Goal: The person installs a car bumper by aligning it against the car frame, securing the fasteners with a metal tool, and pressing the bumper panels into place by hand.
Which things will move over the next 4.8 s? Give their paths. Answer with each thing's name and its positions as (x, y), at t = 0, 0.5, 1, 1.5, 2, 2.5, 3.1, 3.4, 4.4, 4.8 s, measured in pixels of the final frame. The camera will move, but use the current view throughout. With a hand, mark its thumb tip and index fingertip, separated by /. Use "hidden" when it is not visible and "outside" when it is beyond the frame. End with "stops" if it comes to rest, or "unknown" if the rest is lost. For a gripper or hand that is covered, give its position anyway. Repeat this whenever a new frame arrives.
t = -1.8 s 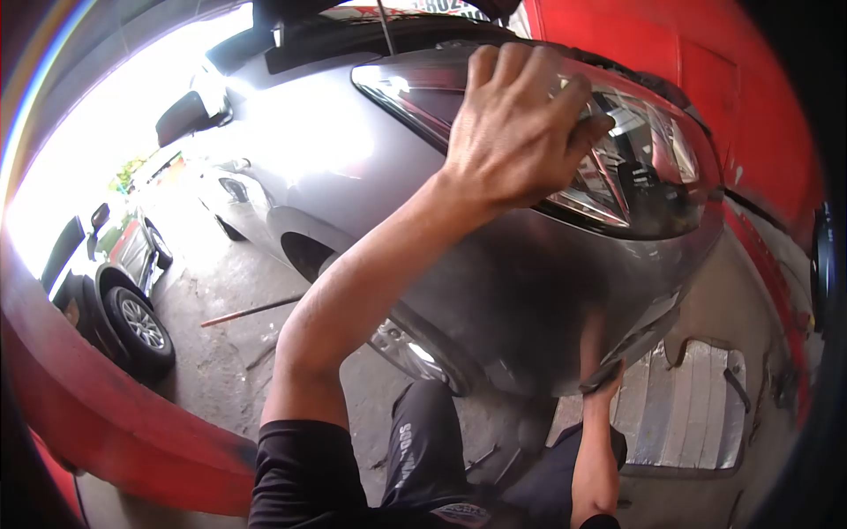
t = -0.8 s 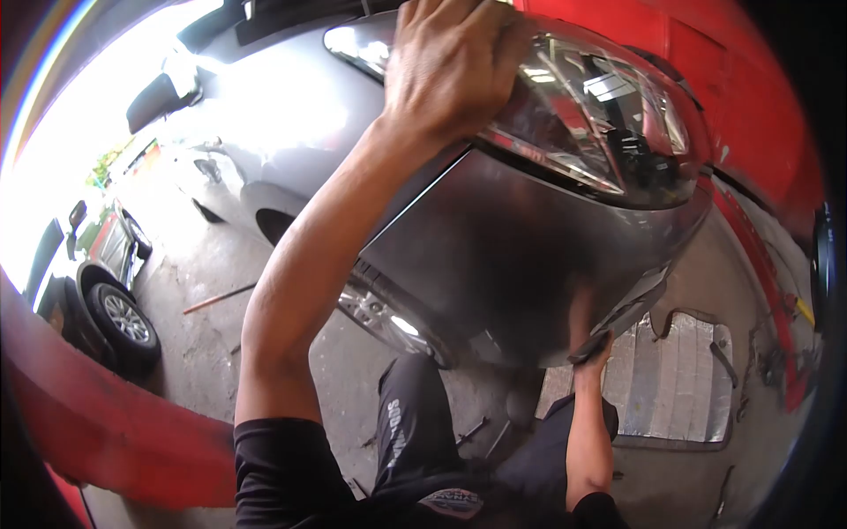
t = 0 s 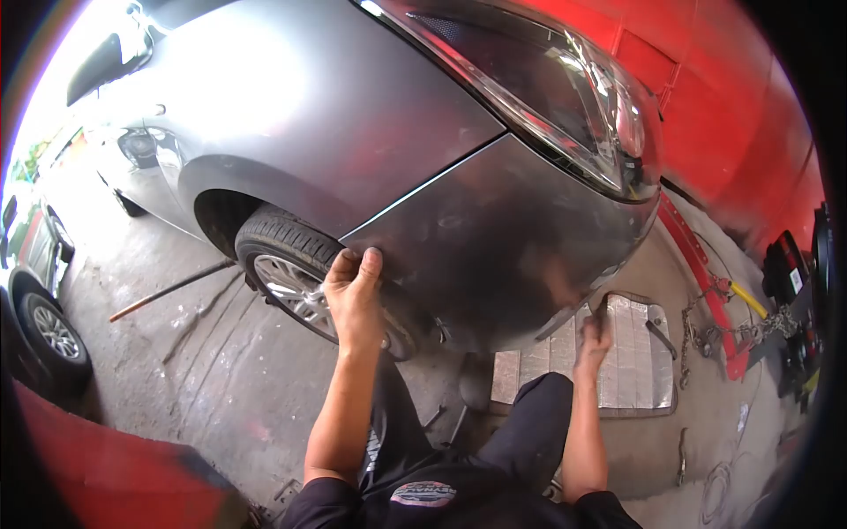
gray car front bumper: (503, 251) (451, 262) (437, 267) (445, 256) (463, 272) (490, 291) (479, 291) (481, 286) (476, 266) (506, 261)
left hand: (369, 251)/(373, 250) (349, 249)/(356, 246) (356, 256)/(356, 260) (381, 254)/(383, 238) (395, 300)/(398, 278) (386, 275)/(406, 297) (485, 225)/(483, 221) (482, 223)/(477, 214) (369, 286)/(406, 274) (374, 276)/(384, 277)
right hand: (590, 318)/(601, 304) (533, 213)/(544, 154) (518, 210)/(523, 149) (513, 212)/(524, 144) (533, 208)/(549, 173) (580, 179)/(575, 194) (574, 186)/(574, 202) (570, 185)/(571, 203) (531, 196)/(536, 181) (605, 310)/(618, 296)

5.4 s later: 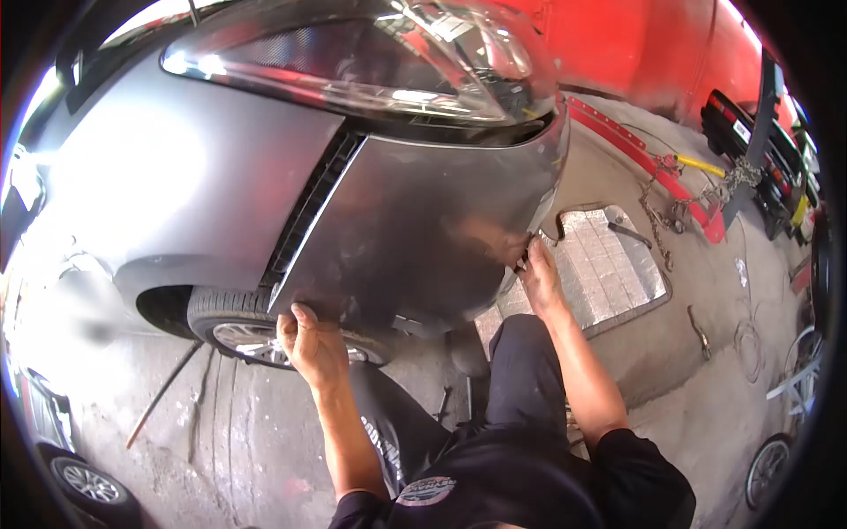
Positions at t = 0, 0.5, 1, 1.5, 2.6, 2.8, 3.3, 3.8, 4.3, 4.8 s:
gray car front bumper: (423, 231) (425, 221) (407, 231) (411, 225) (413, 226) (427, 220) (456, 215) (438, 222) (410, 227) (456, 181)
left hand: (296, 308)/(302, 296) (290, 316)/(298, 296) (292, 305)/(305, 295) (311, 307)/(311, 299) (283, 282)/(273, 297) (304, 335)/(291, 350) (350, 173)/(341, 223) (231, 160)/(268, 205) (294, 286)/(294, 282) (409, 338)/(406, 321)
right hand: (534, 242)/(518, 227) (529, 240)/(520, 221) (520, 239)/(512, 224) (524, 237)/(511, 228) (519, 238)/(512, 233) (517, 236)/(511, 231) (517, 232)/(510, 219) (516, 235)/(514, 223) (521, 231)/(513, 231) (527, 233)/(506, 229)

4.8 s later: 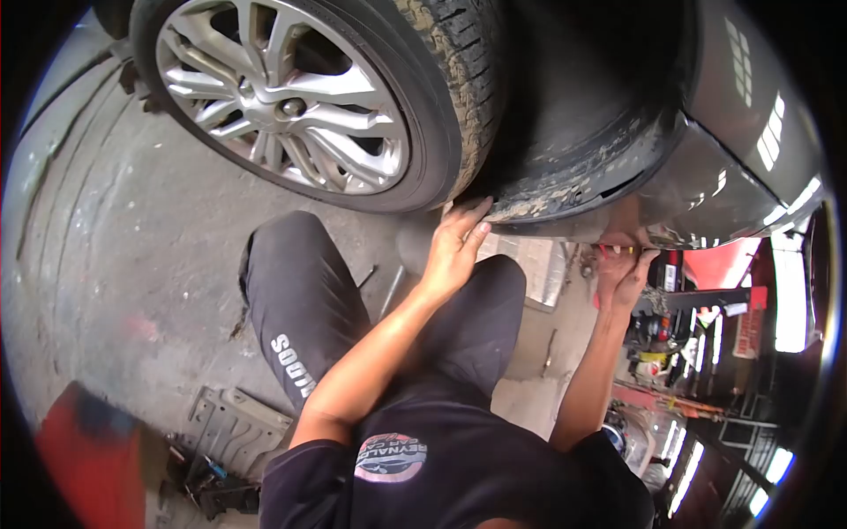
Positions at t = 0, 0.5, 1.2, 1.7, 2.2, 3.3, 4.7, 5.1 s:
gray car front bumper: (688, 198) (716, 218) (663, 203) (557, 154) (427, 128) stops
left hand: (489, 228)/(488, 204) (479, 222)/(477, 201) (472, 190)/(463, 193) (363, 288)/(357, 288) (347, 286)/(341, 283) (263, 470)/(258, 471) (800, 197)/(802, 168) unknown
right hand: (658, 254)/(636, 227) (658, 250)/(634, 234) (646, 255)/(628, 231) (636, 245)/(630, 230) (596, 256)/(627, 239) (596, 237)/(600, 229) (587, 475)/(580, 477) (627, 481)/(620, 470)

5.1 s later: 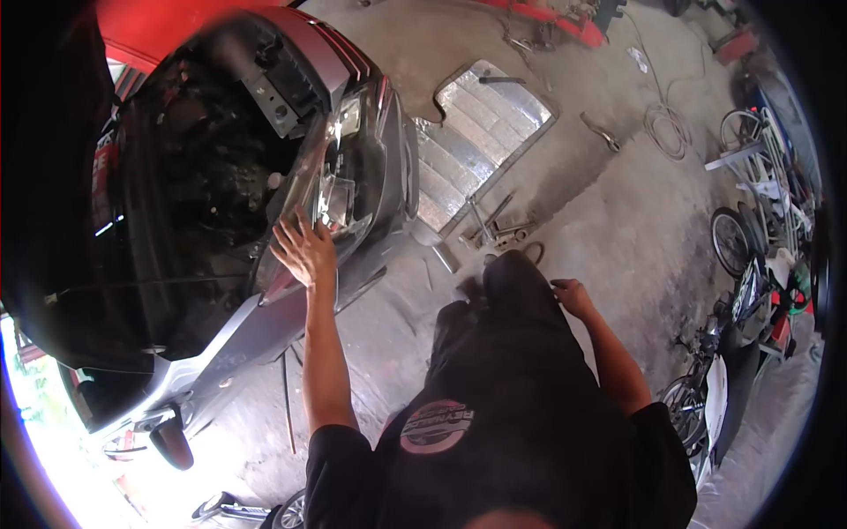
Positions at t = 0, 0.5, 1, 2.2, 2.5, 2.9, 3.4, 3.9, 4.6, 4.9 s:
right hand: (555, 290)/(552, 280) (577, 243)/(572, 240) (598, 60)/(593, 58) outside outside outside outside outside (211, 52)/(211, 61) (209, 54)/(208, 64)

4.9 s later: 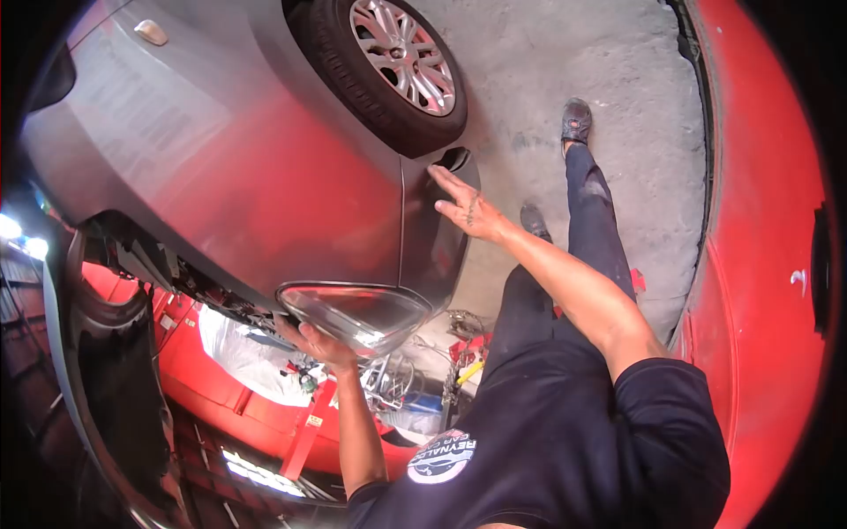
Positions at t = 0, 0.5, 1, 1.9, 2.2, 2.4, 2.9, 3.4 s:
left hand: (300, 326)/(274, 306) (305, 335)/(278, 314) (353, 338)/(307, 346) (353, 342)/(307, 352) (352, 340)/(307, 350) (351, 337)/(306, 347) (326, 346)/(285, 332) (301, 330)/(280, 312)
right hand: (441, 207)/(433, 169) (442, 178)/(434, 166) (430, 174)/(429, 179) (427, 174)/(425, 181) (426, 172)/(426, 183) (427, 174)/(426, 182) (440, 183)/(438, 158) (432, 261)/(421, 214)

